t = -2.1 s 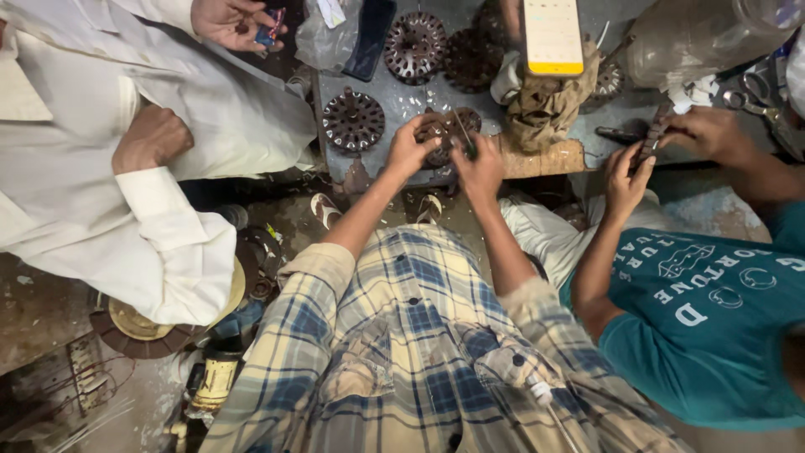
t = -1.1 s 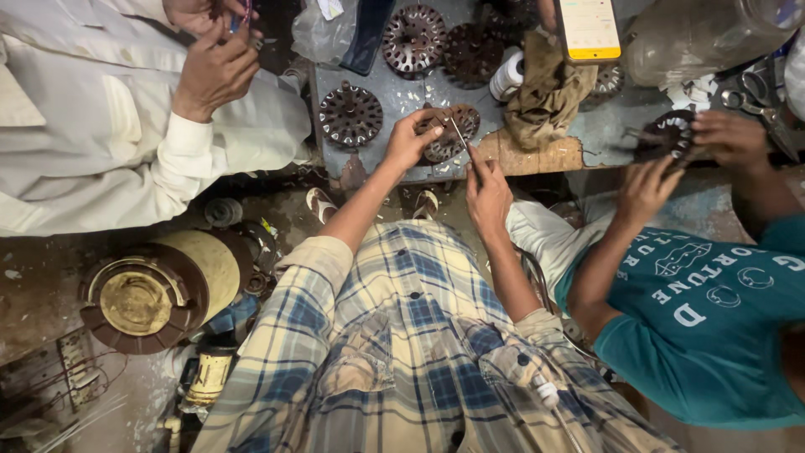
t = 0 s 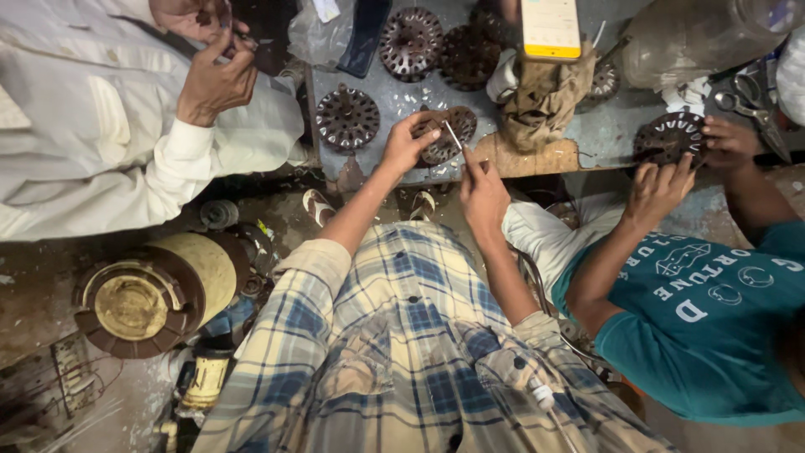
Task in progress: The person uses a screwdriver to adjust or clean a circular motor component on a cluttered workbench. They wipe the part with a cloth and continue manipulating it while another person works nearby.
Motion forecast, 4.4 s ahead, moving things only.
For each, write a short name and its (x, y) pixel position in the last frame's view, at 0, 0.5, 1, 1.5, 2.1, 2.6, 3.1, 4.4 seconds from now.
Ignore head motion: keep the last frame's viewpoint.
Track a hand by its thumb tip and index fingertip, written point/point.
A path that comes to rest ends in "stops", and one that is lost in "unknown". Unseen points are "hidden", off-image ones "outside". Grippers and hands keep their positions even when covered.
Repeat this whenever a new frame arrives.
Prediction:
right hand: (464, 172)/(464, 151) (450, 157)/(449, 126) (464, 177)/(465, 151) (470, 176)/(475, 164) (463, 172)/(466, 149) (466, 169)/(466, 147) (463, 163)/(465, 140) (473, 176)/(472, 153)

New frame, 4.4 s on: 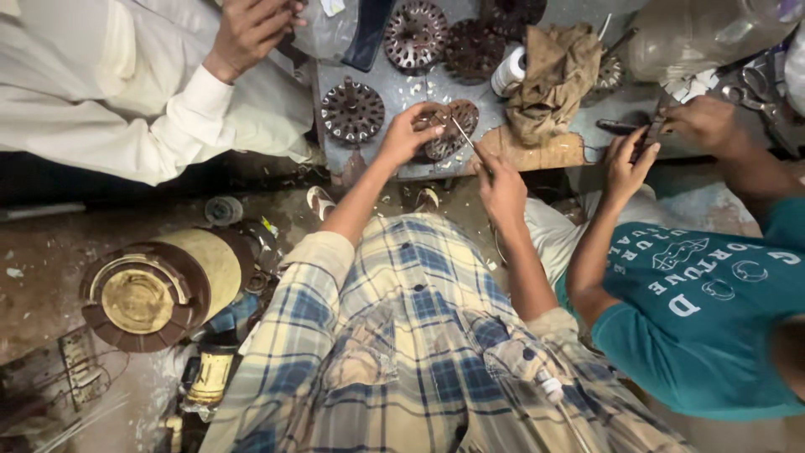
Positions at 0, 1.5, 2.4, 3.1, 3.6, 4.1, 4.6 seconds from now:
green-handled screwdriver: (472, 143) (463, 143) (475, 147) (465, 154) (466, 152) (451, 136) (457, 143)
right hand: (477, 167)/(476, 144) (464, 164)/(467, 140) (474, 163)/(480, 146) (466, 171)/(470, 152) (468, 169)/(469, 150) (461, 160)/(452, 126) (465, 165)/(463, 144)

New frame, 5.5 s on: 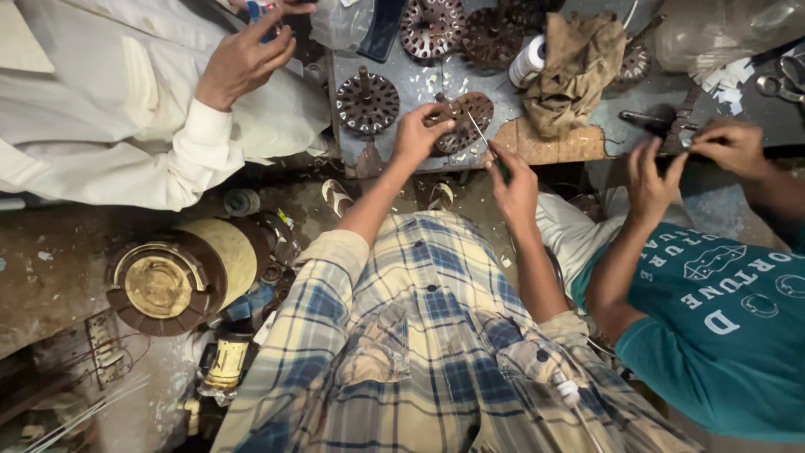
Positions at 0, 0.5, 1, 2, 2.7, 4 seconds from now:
green-handled screwdriver: (489, 146) (483, 137) (484, 134) (485, 139) (487, 137) (468, 121)
left hand: (453, 125)/(446, 107) (458, 122)/(451, 103) (458, 124)/(452, 105) (459, 122)/(455, 104) (460, 122)/(457, 105) (462, 124)/(453, 88)
right hand: (489, 165)/(493, 142) (482, 156)/(485, 134) (483, 150)/(483, 127) (485, 157)/(488, 136) (487, 156)/(490, 134) (480, 154)/(474, 119)

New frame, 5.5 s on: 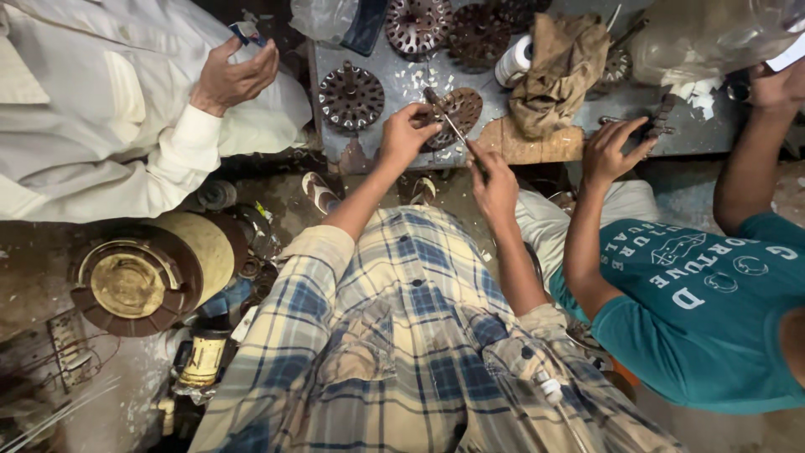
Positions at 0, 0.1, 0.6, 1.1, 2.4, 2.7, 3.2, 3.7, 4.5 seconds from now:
green-handled screwdriver: (467, 143) (466, 140) (458, 127) (483, 126) (470, 126) (451, 103) hidden hidden hidden
left hand: (440, 127)/(431, 109) (439, 126)/(430, 109) (442, 121)/(431, 95) (443, 121)/(437, 104) (443, 116)/(437, 99) (449, 113)/(442, 97) (451, 111)/(448, 96) (453, 111)/(449, 102) (446, 107)/(449, 89)
right hand: (470, 164)/(471, 142) (468, 160)/(469, 138) (464, 148)/(463, 128) (488, 136)/(485, 126) (480, 141)/(475, 128) (466, 118)/(472, 118) (456, 95)/(472, 94) (448, 105)/(462, 100) (452, 112)/(459, 107)

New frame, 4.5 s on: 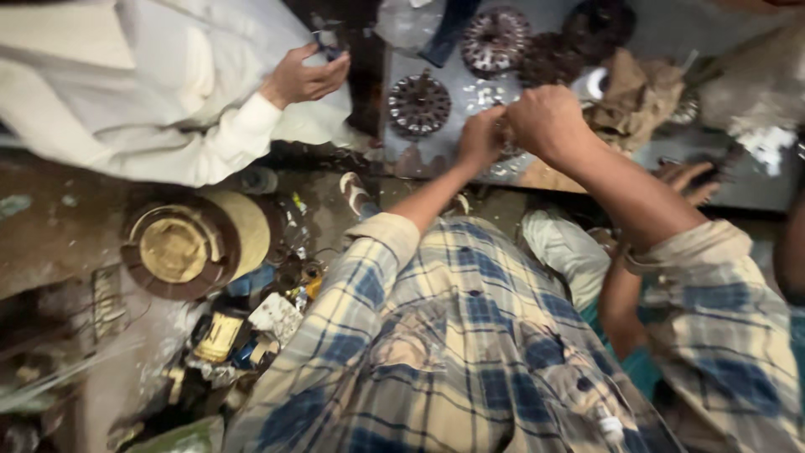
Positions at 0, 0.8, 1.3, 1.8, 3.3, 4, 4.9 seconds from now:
rusty round motor stator: (507, 138) (529, 127) (517, 130) (515, 133) (526, 131) (512, 139) (515, 138)
green-handled screwdriver: hidden (562, 136) (551, 178) hidden (564, 212) (598, 195) hidden
left hand: (510, 128)/(515, 110) (529, 121)/(523, 102) (510, 129)/(504, 113) (498, 129)/(493, 119) (520, 127)/(511, 120) (499, 137)/(489, 130) (501, 137)/(492, 128)
right hand: (517, 133)/(524, 129) (567, 150)/(568, 142) (551, 194)/(555, 176) (547, 156)/(555, 149) (561, 214)/(565, 203) (589, 194)/(615, 176) (626, 128)/(660, 107)

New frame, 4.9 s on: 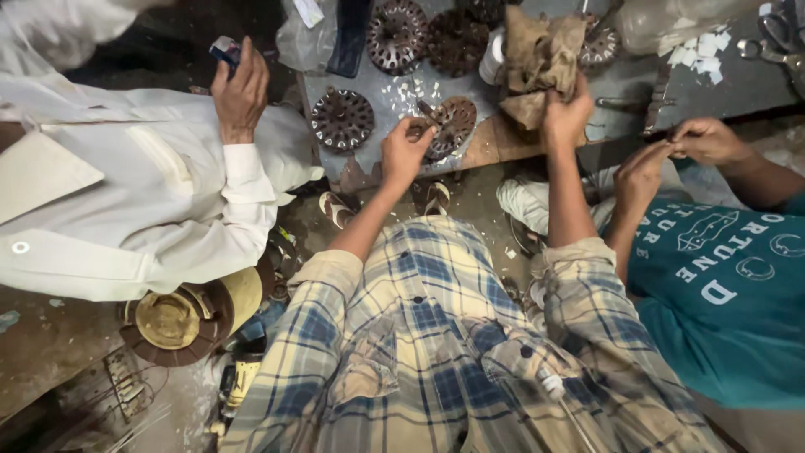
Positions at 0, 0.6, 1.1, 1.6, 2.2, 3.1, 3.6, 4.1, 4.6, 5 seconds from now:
rusty round motor stator: (448, 126) (443, 136) (412, 177) (407, 182) (437, 139) (448, 127) (448, 124) (453, 123) (459, 106) (458, 113)
brown cloth rag: (542, 65) (573, 101) (457, 114) (432, 93) (464, 110) (454, 163) (447, 162) (461, 154) (452, 151) (467, 130)
left hand: (433, 129)/(423, 123) (437, 134)/(429, 119) (403, 184)/(392, 170) (396, 190)/(384, 176) (434, 124)/(430, 110) (439, 115)/(432, 107) (433, 109)/(444, 102) (440, 106)/(449, 99) (451, 84)/(460, 75) (456, 79)/(464, 72)
right hand: (550, 85)/(576, 56) (587, 171)/(609, 129) (449, 114)/(457, 82) (431, 128)/(422, 96) (465, 137)/(470, 113) (464, 171)/(456, 149) (451, 181)/(441, 157) (465, 164)/(465, 137) (459, 159)/(458, 130) (477, 120)/(483, 96)

